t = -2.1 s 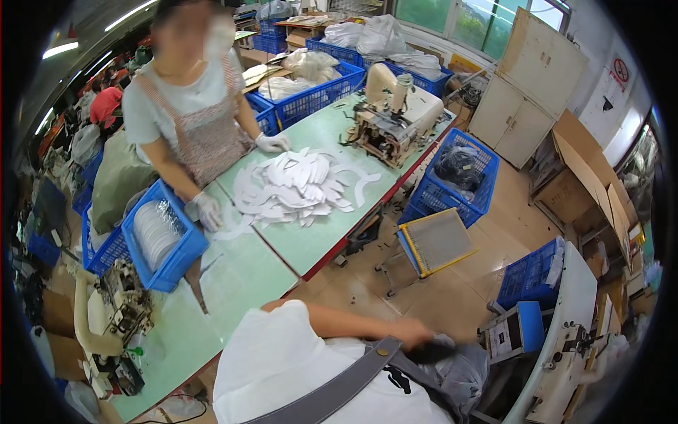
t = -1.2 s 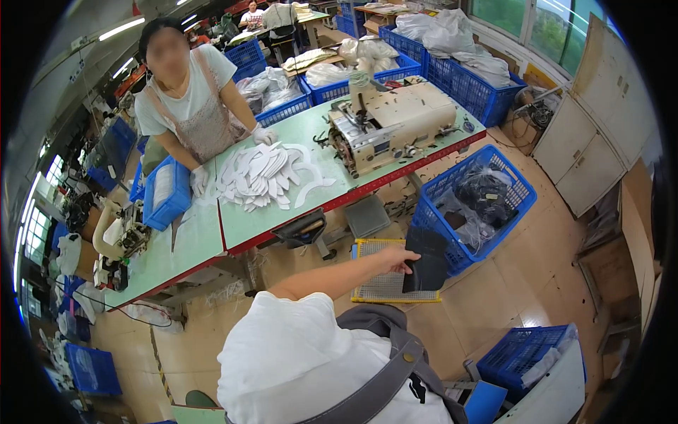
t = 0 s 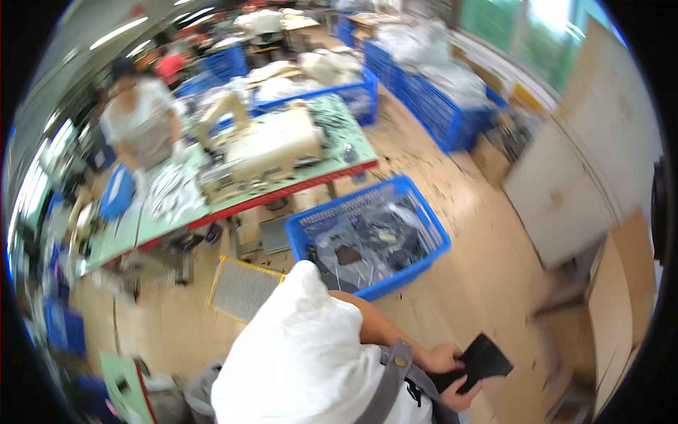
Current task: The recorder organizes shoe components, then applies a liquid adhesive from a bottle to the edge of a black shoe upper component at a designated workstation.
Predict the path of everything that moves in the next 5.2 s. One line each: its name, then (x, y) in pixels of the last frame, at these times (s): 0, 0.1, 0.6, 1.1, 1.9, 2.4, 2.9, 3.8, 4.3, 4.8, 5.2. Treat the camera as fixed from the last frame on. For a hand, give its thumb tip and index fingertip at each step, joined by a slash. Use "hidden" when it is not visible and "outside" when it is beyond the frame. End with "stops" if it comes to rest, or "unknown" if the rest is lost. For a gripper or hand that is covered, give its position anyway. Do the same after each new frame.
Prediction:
black shoe upper piece: (475, 364) (490, 340) (520, 258) (556, 305) (624, 336) hidden hidden hidden hidden hidden hidden
left hand: (462, 364)/(459, 360) (476, 353)/(477, 348) (529, 258)/(523, 263) (559, 302)/(554, 304) (628, 336)/(626, 339) unknown
right hand: (463, 373)/(478, 374) (478, 354)/(489, 353) (525, 277)/(532, 261) (558, 308)/(555, 311) (622, 346)/(620, 347) unknown

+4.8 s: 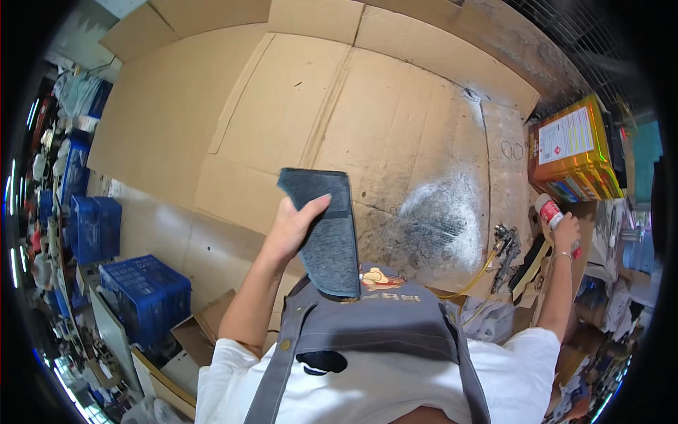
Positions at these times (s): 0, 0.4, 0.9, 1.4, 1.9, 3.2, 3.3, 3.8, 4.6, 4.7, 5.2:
black shoe upper piece: (326, 225) (370, 226) (381, 263) (378, 274) (384, 281) (406, 236) (409, 233) (417, 231) (422, 234) (418, 230) (417, 228)
clear plastic bottle with red cap and label: (554, 219) (543, 209) (534, 272) (536, 313) (552, 301) (539, 303) (546, 305) (543, 317) (563, 305) (555, 315) (558, 315)
left hand: (326, 196)/(331, 194) (378, 199)/(383, 200) (396, 237)/(398, 238) (397, 247)/(402, 243) (402, 253)/(408, 247) (403, 243)/(405, 220) (411, 240)/(412, 221) (418, 235)/(419, 217) (423, 235)/(427, 218) (421, 230)/(424, 211) (423, 234)/(423, 211)
right hand: (553, 226)/(567, 218) (526, 235)/(523, 192) (483, 286)/(505, 203) (468, 307)/(504, 225) (475, 293)/(507, 232) (471, 310)/(501, 251) (471, 294)/(501, 252) (479, 324)/(512, 274) (486, 300)/(520, 264) (479, 317)/(522, 271) (475, 308)/(518, 265)

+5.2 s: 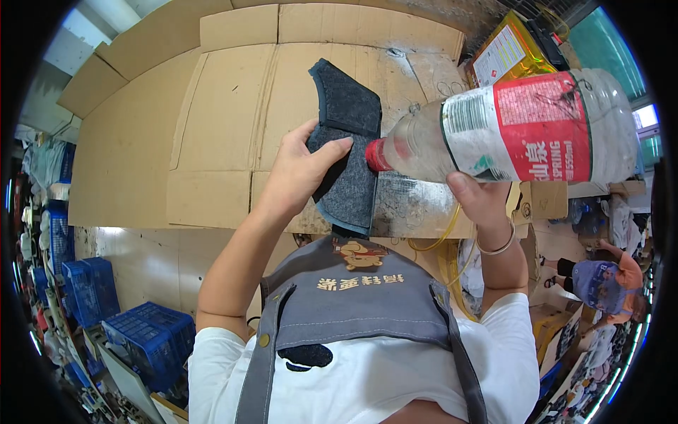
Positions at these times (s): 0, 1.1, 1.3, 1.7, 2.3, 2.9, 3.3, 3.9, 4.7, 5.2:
black shoe upper piece: (347, 144) (352, 122) (350, 126) (359, 140) (355, 156) (357, 161) (354, 162) (361, 156) (370, 161) (370, 153)
clear plastic bottle with red cap and label: (511, 131) (520, 137) (519, 148) (521, 115) (541, 114) (570, 124) (578, 138) (550, 144) (521, 172) (515, 181)
left hand: (351, 144)/(351, 130) (352, 127)/(357, 123) (350, 133)/(355, 129) (361, 153)/(366, 147) (353, 172)/(357, 162) (344, 175)/(351, 164) (346, 177)/(352, 165) (354, 176)/(359, 165) (359, 167)/(370, 161) (351, 165)/(382, 152)
right hand: (435, 200)/(456, 135) (449, 190)/(463, 139) (450, 190)/(468, 139) (449, 160)/(468, 119) (457, 150)/(474, 113) (468, 156)/(493, 114) (470, 173)/(495, 125) (481, 156)/(490, 128) (533, 178)/(504, 159) (527, 185)/(499, 171)

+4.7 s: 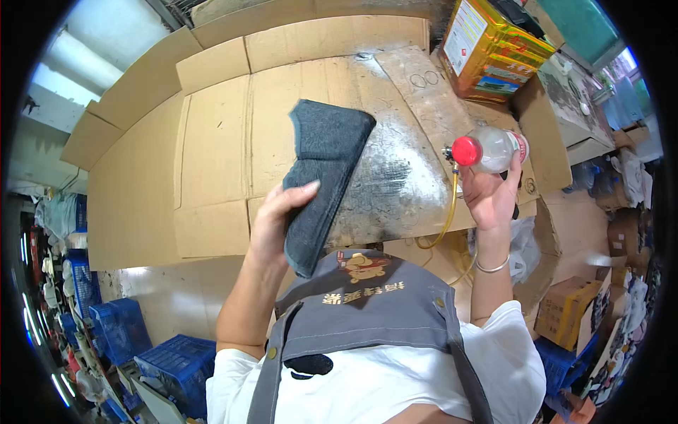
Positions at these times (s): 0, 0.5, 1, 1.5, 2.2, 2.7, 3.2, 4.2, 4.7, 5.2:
black shoe upper piece: (325, 175) (322, 168) (283, 196) (271, 219) (193, 262) (159, 347) (143, 357) (109, 347) (107, 361) (94, 342)
clear plastic bottle with red cap and label: (493, 149) (493, 161) (541, 145) (528, 110) (524, 122) (524, 122) hidden hidden hidden hidden
left hand: (312, 184)/(328, 174) (304, 183)/(335, 164) (287, 203)/(283, 194) (276, 227)/(272, 218) (197, 273)/(199, 262) (162, 352)/(165, 346) (136, 352)/(136, 349) (105, 344)/(106, 341) (102, 358)/(102, 356) (89, 342)/(90, 341)
right hand: (518, 152)/(483, 139) (516, 161)/(484, 153) (541, 149)/(522, 132) (530, 124)/(514, 98) (483, 127)/(478, 125) (148, 312)/(152, 311) (133, 339)/(135, 337) (98, 332)/(102, 335) (98, 350)/(101, 351) (93, 333)/(92, 337)

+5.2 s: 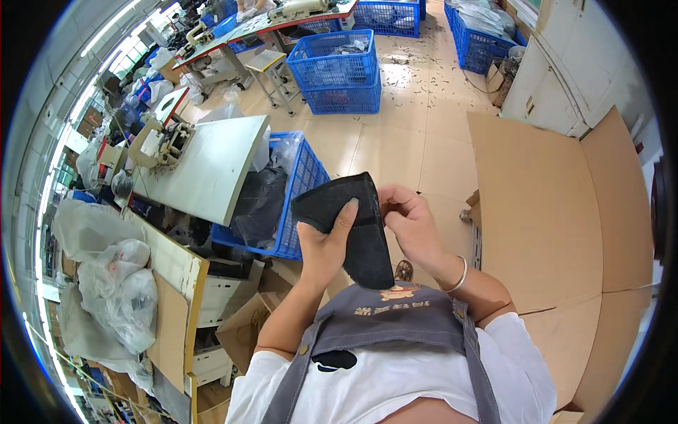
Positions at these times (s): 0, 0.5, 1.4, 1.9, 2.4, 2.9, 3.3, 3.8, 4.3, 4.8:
black shoe upper piece: (352, 224) (410, 160) (383, 118) (321, 100) (341, 63) (350, 49) (334, 43) (280, 43) (241, 45) (234, 33)
left hand: (354, 202)/(355, 198) (427, 150)/(421, 145) (383, 105)/(380, 104) (320, 87)/(319, 87) (349, 59)/(347, 61) (355, 43)/(351, 45) (338, 38)/(337, 41) (289, 38)/(290, 41) (250, 38)/(248, 42) (244, 28)/(240, 31)
right hand: (380, 215)/(367, 202) (432, 155)/(426, 154) (397, 117)/(390, 116) (344, 103)/(336, 100) (358, 63)/(356, 63) (368, 55)/(360, 51) (350, 44)/(348, 45) (296, 39)/(295, 41) (271, 39)/(264, 40) (256, 28)/(253, 29)

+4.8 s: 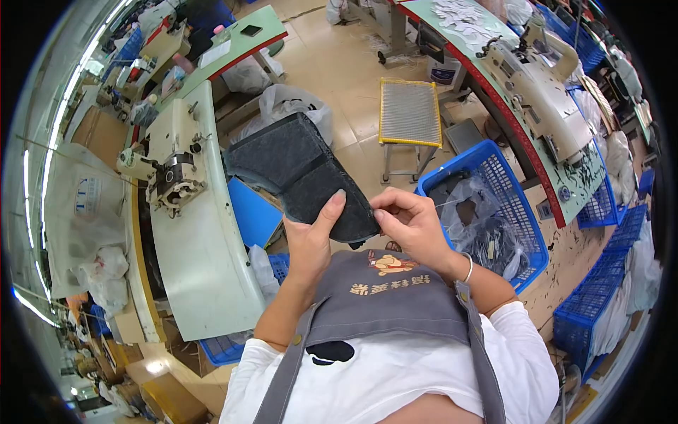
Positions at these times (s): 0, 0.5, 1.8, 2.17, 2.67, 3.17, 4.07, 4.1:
black shoe upper piece: (302, 178) (283, 148) (278, 101) (244, 90) (273, 69) (336, 24) outside outside
left hand: (340, 195)/(328, 178) (330, 169)/(320, 155) (302, 119)/(294, 112) (262, 102)/(259, 99) (280, 71)/(276, 68) (342, 22)/(342, 24) outside outside
right hand: (375, 216)/(366, 211) (362, 187)/(355, 182) (321, 133)/(314, 134) (281, 109)/(278, 114) (288, 71)/(292, 73) (349, 35)/(348, 38) outside outside

